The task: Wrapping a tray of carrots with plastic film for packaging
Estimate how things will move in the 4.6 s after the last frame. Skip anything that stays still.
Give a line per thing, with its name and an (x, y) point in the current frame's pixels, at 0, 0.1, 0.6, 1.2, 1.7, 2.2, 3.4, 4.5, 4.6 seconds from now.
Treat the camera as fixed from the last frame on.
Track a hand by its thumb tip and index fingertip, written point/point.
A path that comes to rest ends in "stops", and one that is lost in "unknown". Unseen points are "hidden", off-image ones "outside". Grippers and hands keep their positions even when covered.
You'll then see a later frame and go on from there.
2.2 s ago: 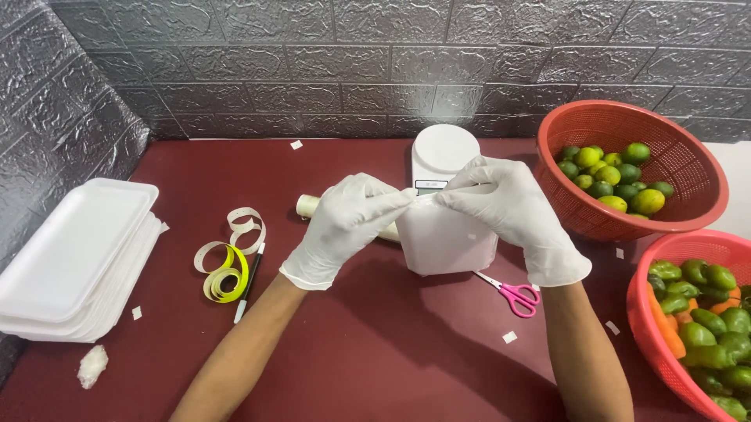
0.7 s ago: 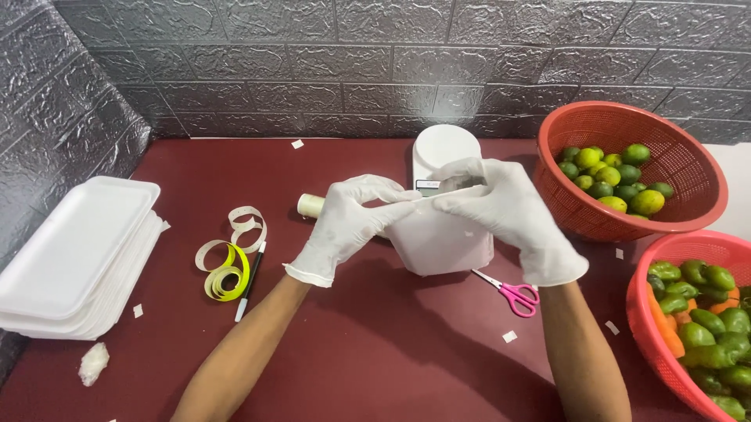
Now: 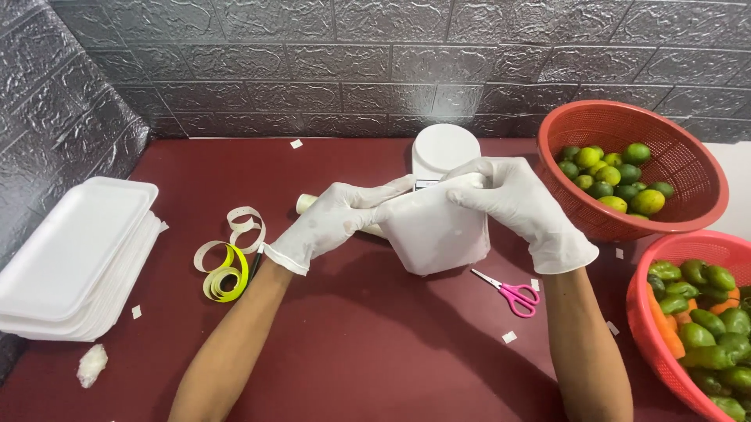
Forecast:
white foam tray: (435, 227) (434, 228) (432, 231) (432, 233) (431, 229) (430, 231) (418, 234) (414, 238) (413, 239)
left hand: (405, 210)/(413, 180) (405, 215)/(414, 182) (419, 215)/(425, 197) (428, 214)/(429, 200) (422, 208)/(426, 191) (420, 213)/(425, 199) (418, 205)/(419, 194) (409, 211)/(404, 210) (408, 208)/(404, 209)
right hand: (447, 203)/(446, 186) (444, 201)/(442, 185) (426, 207)/(427, 198) (428, 218)/(423, 199) (434, 200)/(439, 193) (435, 204)/(439, 199) (420, 193)/(425, 196) (408, 227)/(412, 212) (409, 224)/(411, 208)

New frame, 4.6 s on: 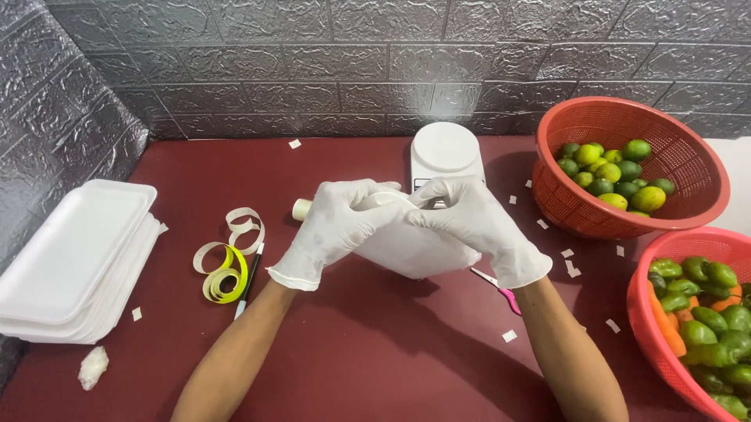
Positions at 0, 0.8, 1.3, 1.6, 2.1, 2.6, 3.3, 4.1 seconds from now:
white foam tray: (410, 238) (380, 242) (376, 243) (368, 246) (352, 252) stops
left hand: (403, 207)/(400, 209) (365, 218)/(383, 199) (369, 218)/(382, 198) (366, 221)/(379, 199) (353, 217)/(363, 195) (354, 219)/(362, 197) (386, 221)/(389, 198) (409, 225)/(407, 201)
right hand: (406, 224)/(408, 207) (398, 244)/(397, 226) (399, 245)/(399, 230) (385, 247)/(385, 232) (374, 251)/(372, 234) (391, 252)/(388, 235) (417, 246)/(414, 230) (417, 248)/(419, 237)

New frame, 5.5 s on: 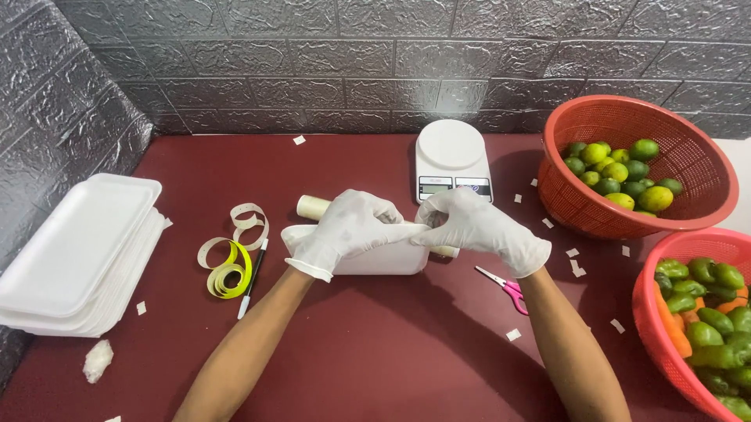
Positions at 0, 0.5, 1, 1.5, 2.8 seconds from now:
white foam tray: (357, 249) (356, 247) (368, 231) (381, 222) (372, 221)
left hand: (415, 224)/(407, 197) (413, 225)/(403, 197) (400, 219)/(389, 191) (406, 194)/(409, 159) (381, 182)/(376, 184)
right hand: (420, 244)/(421, 233) (415, 237)/(418, 228) (418, 198)/(414, 182) (404, 190)/(413, 174) (415, 199)/(413, 179)

